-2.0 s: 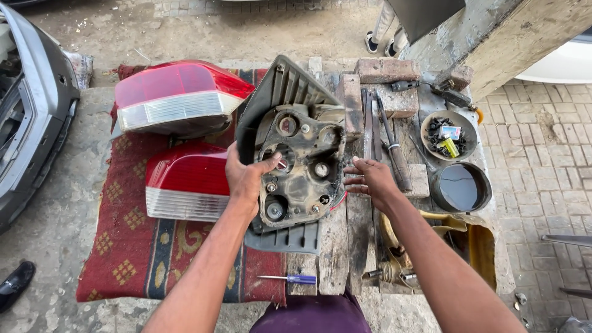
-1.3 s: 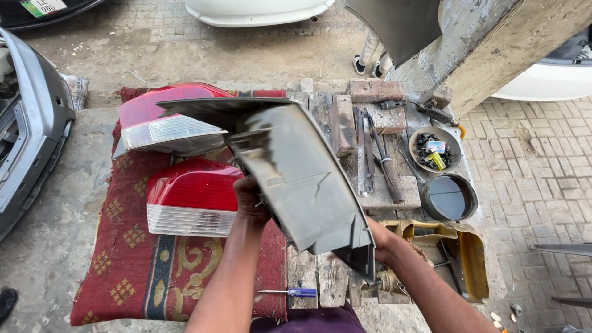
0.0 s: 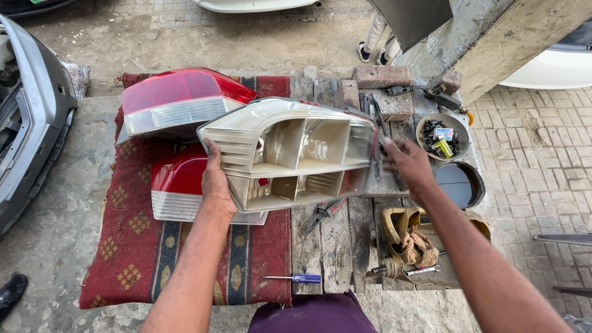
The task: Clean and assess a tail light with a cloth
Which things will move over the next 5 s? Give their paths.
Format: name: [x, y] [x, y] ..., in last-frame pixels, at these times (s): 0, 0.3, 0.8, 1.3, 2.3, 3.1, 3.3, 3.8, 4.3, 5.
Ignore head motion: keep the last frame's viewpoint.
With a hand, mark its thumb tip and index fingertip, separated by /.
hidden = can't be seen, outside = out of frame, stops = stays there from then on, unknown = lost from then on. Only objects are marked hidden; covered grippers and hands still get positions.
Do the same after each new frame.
cream and grey tail light housing: [289, 155] [279, 150] [299, 171] [295, 168] [278, 170] [273, 182] [262, 177] [247, 151] [260, 142] [268, 133]
red and clear tail light lens: [183, 188] [183, 188] [182, 179] [172, 186] [170, 203] stops
brown cloth rag: [417, 249] [417, 249] [417, 249] [417, 249] [417, 249] [414, 210] [372, 201] [315, 188] [322, 188] [304, 171]
left hand: [210, 138]/[227, 148] [197, 130]/[214, 143] [208, 157]/[235, 156] [207, 155]/[230, 153] [205, 150]/[226, 163] [209, 174]/[226, 178] [200, 163]/[218, 177] [185, 130]/[204, 145] [209, 121]/[220, 136] [230, 113]/[229, 126]
right hand: [385, 142]/[389, 143] [328, 202]/[325, 200] [267, 219]/[261, 223] [273, 221]/[271, 222] [292, 242]/[293, 240] [422, 202]/[416, 208] [394, 203]/[386, 205] [338, 177]/[339, 175] [341, 190]/[345, 191] [297, 213]/[278, 174]

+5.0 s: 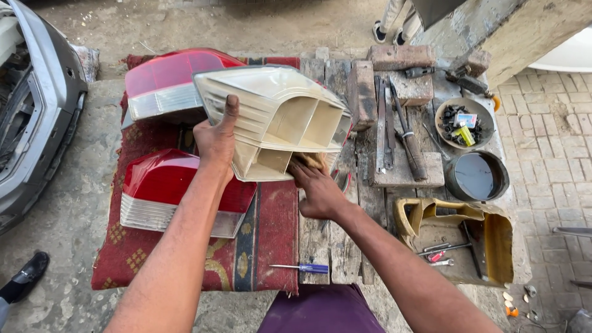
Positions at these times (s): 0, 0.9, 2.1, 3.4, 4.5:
brown cloth rag: [312, 162] [314, 169] [306, 166] [321, 163] [344, 186]
left hand: [235, 99]/[234, 112] [250, 85]/[244, 112] [264, 78]/[255, 106] [237, 90]/[236, 106] [242, 89]/[242, 103]
right hand: [304, 204]/[285, 163] [324, 186]/[312, 176] [310, 187]/[300, 157] [312, 166]/[321, 150] [347, 180]/[351, 183]

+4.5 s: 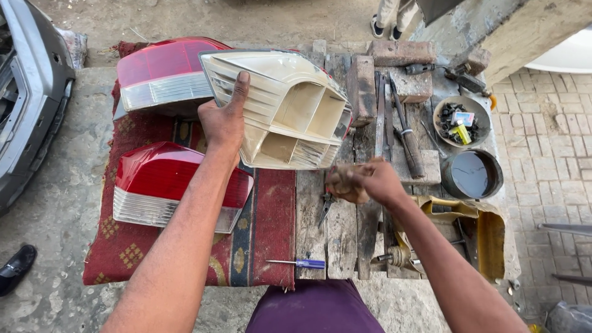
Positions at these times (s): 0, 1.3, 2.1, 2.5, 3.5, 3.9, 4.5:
brown cloth rag: [346, 182] [330, 192] [350, 157] [353, 164] [318, 163] [317, 154] [319, 149]
left hand: [246, 80]/[245, 95] [238, 80]/[237, 94] [244, 84]/[248, 104] [246, 86]/[250, 107] [257, 71]/[256, 101] [256, 77]/[255, 102] [254, 80]/[254, 103]
right hand: [348, 176]/[351, 180] [324, 211]/[335, 205] [347, 177]/[350, 173] [368, 135]/[373, 140] [325, 182]/[307, 161] [317, 187]/[297, 161] [316, 181]/[306, 154]

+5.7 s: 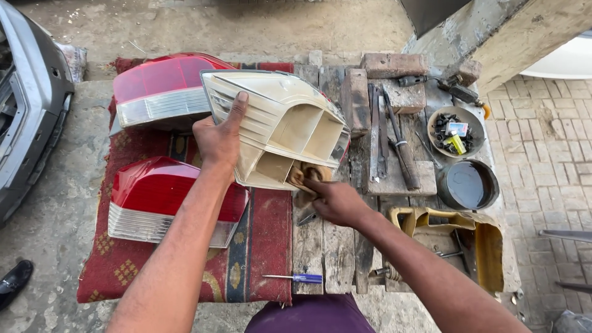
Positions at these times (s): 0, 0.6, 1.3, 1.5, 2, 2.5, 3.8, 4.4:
cream and grey tail light housing: [276, 128] [281, 123] [284, 118] [279, 119] [282, 114] [279, 114] [286, 111] [285, 113]
brown cloth rag: [310, 179] [305, 174] [306, 178] [332, 194] [327, 177] [333, 191] [315, 169] [314, 171]
left hand: [249, 91]/[247, 112] [262, 79]/[259, 103] [264, 87]/[259, 111] [259, 82]/[254, 110] [262, 84]/[256, 117] [262, 87]/[253, 114] [267, 83]/[259, 106] [264, 86]/[257, 108]
right hand: [315, 204]/[301, 183] [304, 198]/[289, 184] [314, 190]/[300, 181] [348, 199]/[350, 198] [323, 188]/[323, 172] [345, 192]/[347, 191] [313, 203]/[294, 160] [302, 197]/[290, 171]

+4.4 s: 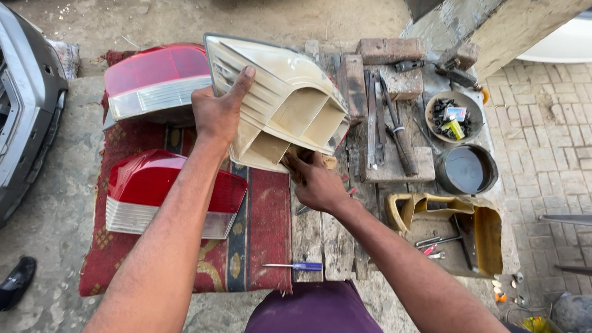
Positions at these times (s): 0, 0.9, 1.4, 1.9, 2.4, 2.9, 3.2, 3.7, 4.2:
cream and grey tail light housing: [277, 101] [272, 107] [258, 109] [258, 109] [271, 105] [270, 102] [269, 101] [281, 96] [274, 97]
brown cloth rag: [310, 161] [304, 192] [293, 153] [288, 156] [297, 161] [303, 158] [301, 159] [298, 166] [295, 166]
left hand: [254, 74]/[248, 97] [249, 62]/[239, 98] [217, 74]/[215, 91] [224, 72]/[223, 86] [238, 75]/[233, 95] [241, 72]/[238, 92] [241, 70]/[240, 77] [258, 67]/[237, 100] [248, 66]/[243, 87]
right hand: [298, 187]/[285, 161] [308, 187]/[303, 179] [293, 172]/[287, 155] [298, 176]/[284, 159] [284, 184]/[281, 150] [295, 180]/[276, 160] [303, 188]/[284, 149] [295, 184]/[294, 154] [294, 176]/[287, 158]

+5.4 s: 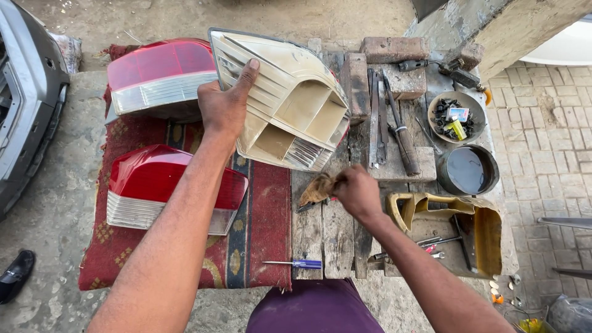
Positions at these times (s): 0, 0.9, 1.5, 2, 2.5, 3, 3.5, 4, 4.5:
cream and grey tail light housing: [280, 99] [277, 95] [275, 95] [277, 94] [276, 96] [275, 96] [270, 95] stops
brown cloth rag: [319, 189] [303, 166] [298, 171] stops
left hand: [257, 64]/[247, 91] [257, 62]/[236, 100] [255, 58]/[231, 97] [258, 61]/[231, 99] [254, 65]/[235, 100] [252, 67]/[234, 102] [247, 69]/[234, 97] [240, 65]/[238, 81] [241, 62]/[237, 82]
right hand: [336, 180]/[337, 185] [307, 163]/[295, 143] [308, 159]/[302, 147] [302, 159]/[290, 150] [307, 169]/[293, 141] [305, 170]/[301, 151] [294, 165]/[282, 154] [304, 176]/[290, 159] [307, 161]/[291, 135]

